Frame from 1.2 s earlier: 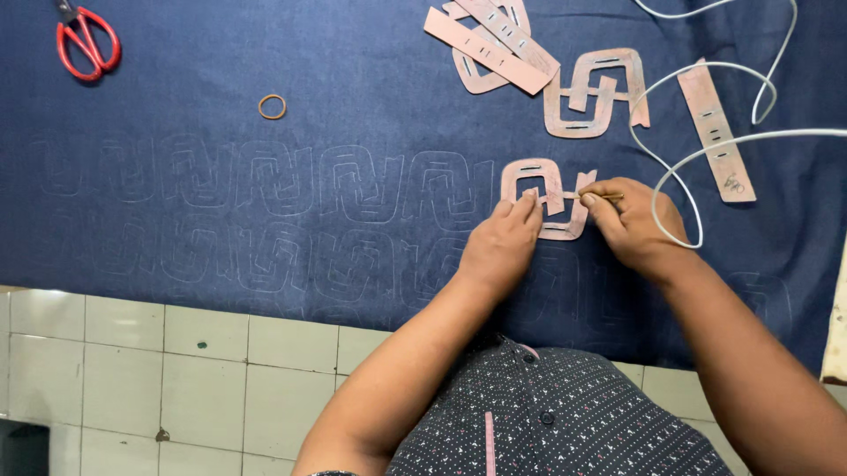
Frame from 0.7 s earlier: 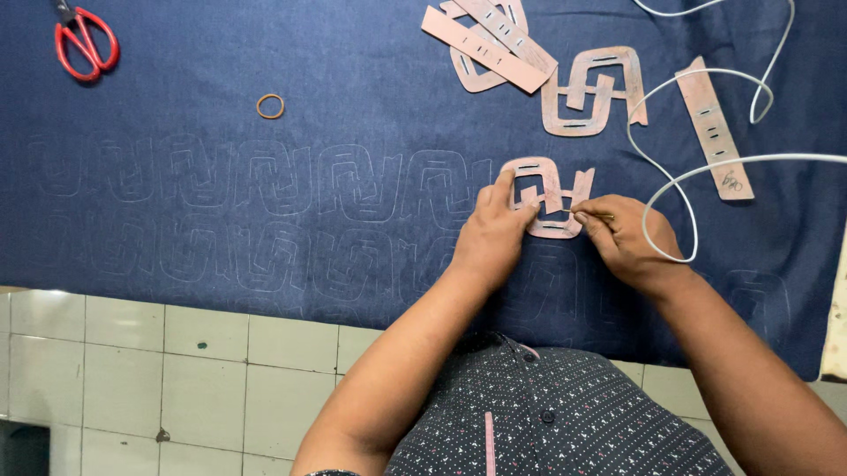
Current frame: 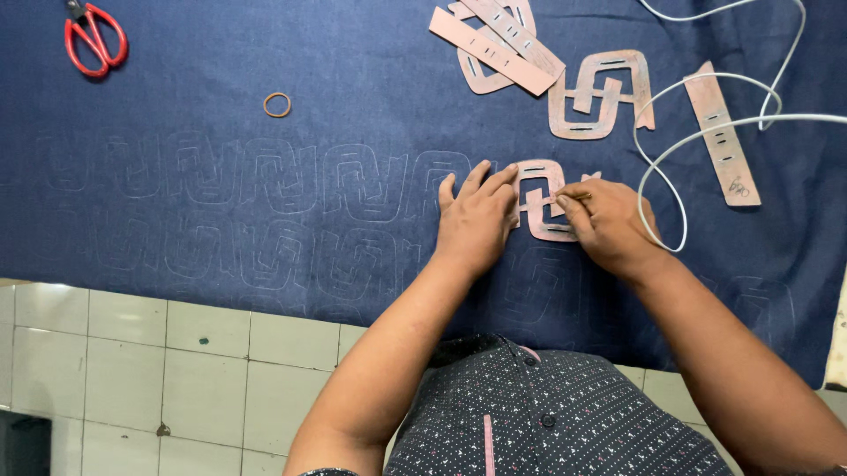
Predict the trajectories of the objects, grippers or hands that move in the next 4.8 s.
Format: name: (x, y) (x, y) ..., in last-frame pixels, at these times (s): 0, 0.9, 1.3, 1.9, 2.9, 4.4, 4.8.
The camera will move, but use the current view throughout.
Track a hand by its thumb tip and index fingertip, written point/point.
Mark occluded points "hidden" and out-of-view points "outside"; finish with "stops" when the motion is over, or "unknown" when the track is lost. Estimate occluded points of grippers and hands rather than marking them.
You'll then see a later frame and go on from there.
small thin brown marking stick: (569, 196) (543, 208) (542, 229) (522, 228) (546, 189) (610, 189) (605, 173)
left hand: (512, 216)/(513, 196) (509, 213)/(511, 204) (510, 211)/(509, 204) (502, 206)/(512, 203) (518, 220)/(508, 207) (539, 231)/(539, 198) (537, 232)/(556, 198)
right hand: (561, 201)/(563, 194) (542, 215)/(535, 208) (543, 238)/(538, 228) (519, 236)/(515, 226) (541, 197)/(539, 191) (597, 190)/(596, 187) (595, 176)/(596, 173)

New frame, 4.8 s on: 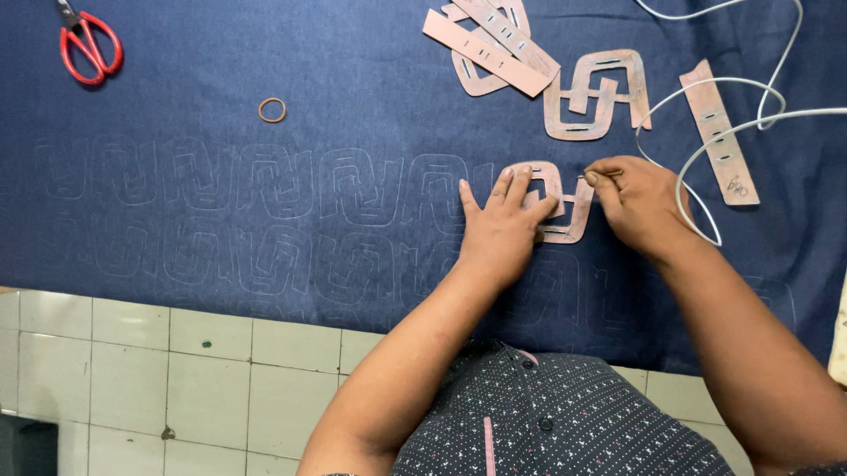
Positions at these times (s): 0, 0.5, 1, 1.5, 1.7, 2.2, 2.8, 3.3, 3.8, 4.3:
small thin brown marking stick: (602, 173) (620, 170) (597, 219) (579, 243) (570, 248) (542, 233) (584, 234) (585, 230) (561, 169) (582, 187)
left hand: (535, 233)/(554, 198) (536, 233)/(552, 197) (536, 233)/(552, 198) (534, 230)/(535, 201) (534, 233)/(537, 201) (511, 218)/(526, 186) (518, 219)/(520, 204) (528, 232)/(520, 207) (529, 231)/(520, 210) (528, 228)/(524, 180)
right hand: (592, 176)/(593, 173) (608, 171)/(608, 170) (594, 226)/(594, 219) (574, 250)/(577, 244) (572, 257)/(569, 247) (539, 239)/(539, 231) (577, 239)/(574, 233) (573, 229)/(575, 226) (551, 170)/(549, 168) (588, 192)/(576, 185)

